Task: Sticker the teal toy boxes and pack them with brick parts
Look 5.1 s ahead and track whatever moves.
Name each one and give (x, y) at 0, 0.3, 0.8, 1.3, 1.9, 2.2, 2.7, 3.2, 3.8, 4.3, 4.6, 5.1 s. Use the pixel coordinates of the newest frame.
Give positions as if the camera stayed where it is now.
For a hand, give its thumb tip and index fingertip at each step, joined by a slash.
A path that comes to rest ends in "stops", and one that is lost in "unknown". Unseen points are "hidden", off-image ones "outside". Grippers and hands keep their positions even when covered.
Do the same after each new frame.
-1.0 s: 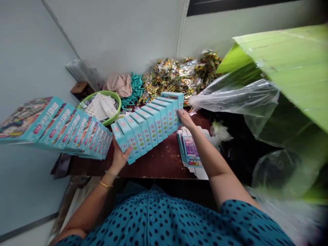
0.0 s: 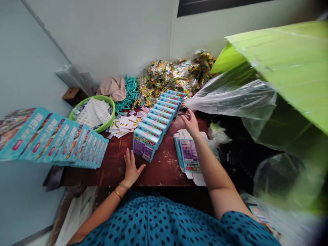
white sticker sheet: (101, 111) (101, 111) (105, 114) (126, 187) (151, 185) (151, 190) (146, 188) (147, 182) (144, 176) (135, 169) (141, 177) (142, 177)
left hand: (144, 163)/(132, 149) (132, 148)/(121, 138) (108, 123)/(112, 119) (116, 193)/(113, 189) (141, 174)/(143, 172) (140, 171)/(141, 172) (140, 172)/(141, 174) (133, 168)/(134, 171) (134, 165)/(137, 167) (137, 164)/(140, 163) (140, 165)/(141, 169) (141, 165)/(142, 168)

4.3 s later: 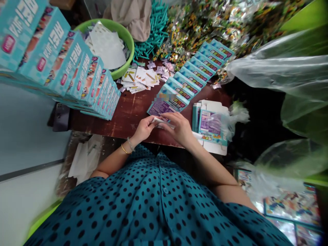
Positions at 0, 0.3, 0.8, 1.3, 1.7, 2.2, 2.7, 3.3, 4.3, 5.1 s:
white sticker sheet: (164, 125) (171, 134) (171, 134) (168, 129) (172, 141) (166, 131) (164, 130) (162, 132) (163, 136) (151, 137)
left hand: (160, 122)/(161, 122) (164, 123)/(161, 127) (164, 123)/(162, 127) (162, 120)/(161, 125) (163, 120)/(153, 128) (151, 119)/(147, 126) (143, 122)/(143, 124) (140, 123)/(140, 128) (139, 125)/(139, 121) (131, 126)/(131, 126)
right hand: (162, 122)/(161, 114) (162, 123)/(161, 122) (164, 120)/(163, 121) (164, 118)/(163, 118) (169, 113)/(169, 115) (198, 78)/(203, 71) (185, 135)/(192, 123) (179, 134)/(186, 123) (180, 134)/(178, 130) (183, 133)/(183, 130)

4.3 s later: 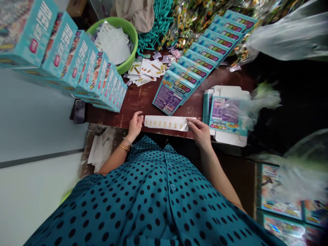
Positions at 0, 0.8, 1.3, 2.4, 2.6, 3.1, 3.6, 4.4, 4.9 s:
white sticker sheet: (167, 123) (153, 124) (156, 128) (159, 128) (162, 129) (162, 131) (164, 132) (165, 126) (165, 125)
left hand: (145, 115)/(144, 112) (136, 115)/(136, 115) (137, 118)/(137, 120) (158, 123)/(155, 125) (159, 125)/(156, 126) (160, 124)/(157, 126) (164, 125)/(160, 127) (164, 121)/(162, 123) (167, 120)/(164, 122)
right hand: (187, 122)/(186, 119) (189, 120)/(190, 117) (175, 123)/(176, 130) (202, 115)/(199, 119) (183, 122)/(181, 120) (176, 124)/(175, 112) (178, 119)/(190, 97) (214, 62)/(234, 24) (224, 48)/(258, 5)

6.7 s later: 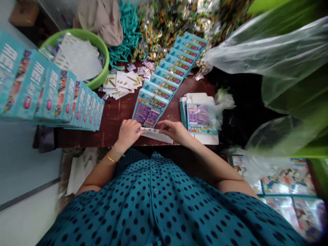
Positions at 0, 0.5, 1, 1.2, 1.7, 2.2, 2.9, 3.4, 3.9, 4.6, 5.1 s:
white sticker sheet: (155, 134) (152, 137) (156, 137) (157, 137) (159, 138) (160, 141) (154, 142) stops
left hand: (146, 132)/(143, 132) (146, 133)/(140, 133) (147, 130)/(144, 131) (148, 130)/(145, 132) (149, 130)/(144, 133) (151, 131)/(147, 135) (145, 130)/(141, 134) (142, 134)/(138, 138) stops
right hand: (159, 134)/(155, 128) (163, 135)/(164, 133) (169, 128)/(170, 131) (171, 128)/(169, 129) (169, 138)/(165, 126) (170, 132)/(176, 107) (170, 123)/(165, 114) (183, 52)/(193, 26) (199, 34)/(223, 5) (189, 46)/(199, 24) (191, 37)/(196, 31)

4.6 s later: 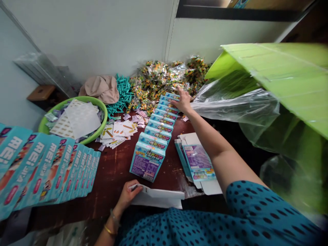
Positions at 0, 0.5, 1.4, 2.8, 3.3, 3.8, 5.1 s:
row of teal toy boxes: (156, 136) (156, 136) (156, 136) (159, 131) (161, 132) (167, 125) (169, 124)
left hand: (143, 186)/(139, 191) (143, 186)/(140, 191) (148, 179)/(148, 181) (150, 163)/(148, 169) (161, 164)/(158, 164) (170, 159)/(165, 159) (169, 152)/(166, 154)
right hand: (173, 100)/(176, 88) (172, 95)/(175, 90) (164, 191)/(162, 191) (179, 93)/(174, 100) (178, 96)/(173, 104) (173, 93)/(174, 93) (166, 129)/(176, 111)

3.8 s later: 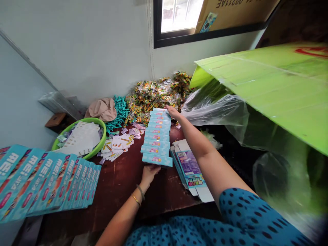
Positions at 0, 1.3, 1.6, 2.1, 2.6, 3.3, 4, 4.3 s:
row of teal toy boxes: (157, 135) (158, 134) (158, 134) (158, 133) (158, 134) (154, 145) (139, 175) (136, 177)
left hand: (163, 167)/(161, 168) (160, 160)/(159, 163) (159, 160)/(158, 162) (159, 160)/(158, 163) (159, 160)/(158, 162) (137, 163)/(150, 165) (101, 191)/(112, 187) (109, 187)/(114, 185)
right hand: (161, 107)/(162, 106) (158, 139)/(165, 121) (159, 123)/(168, 109) (158, 119)/(169, 106) (162, 106)/(166, 108) (154, 113)/(162, 115) unknown

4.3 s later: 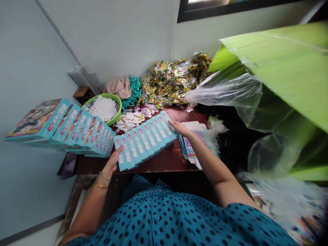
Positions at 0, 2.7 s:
row of teal toy boxes: (146, 141) (143, 134)
right hand: (168, 119)/(166, 122) (151, 127)/(137, 124)

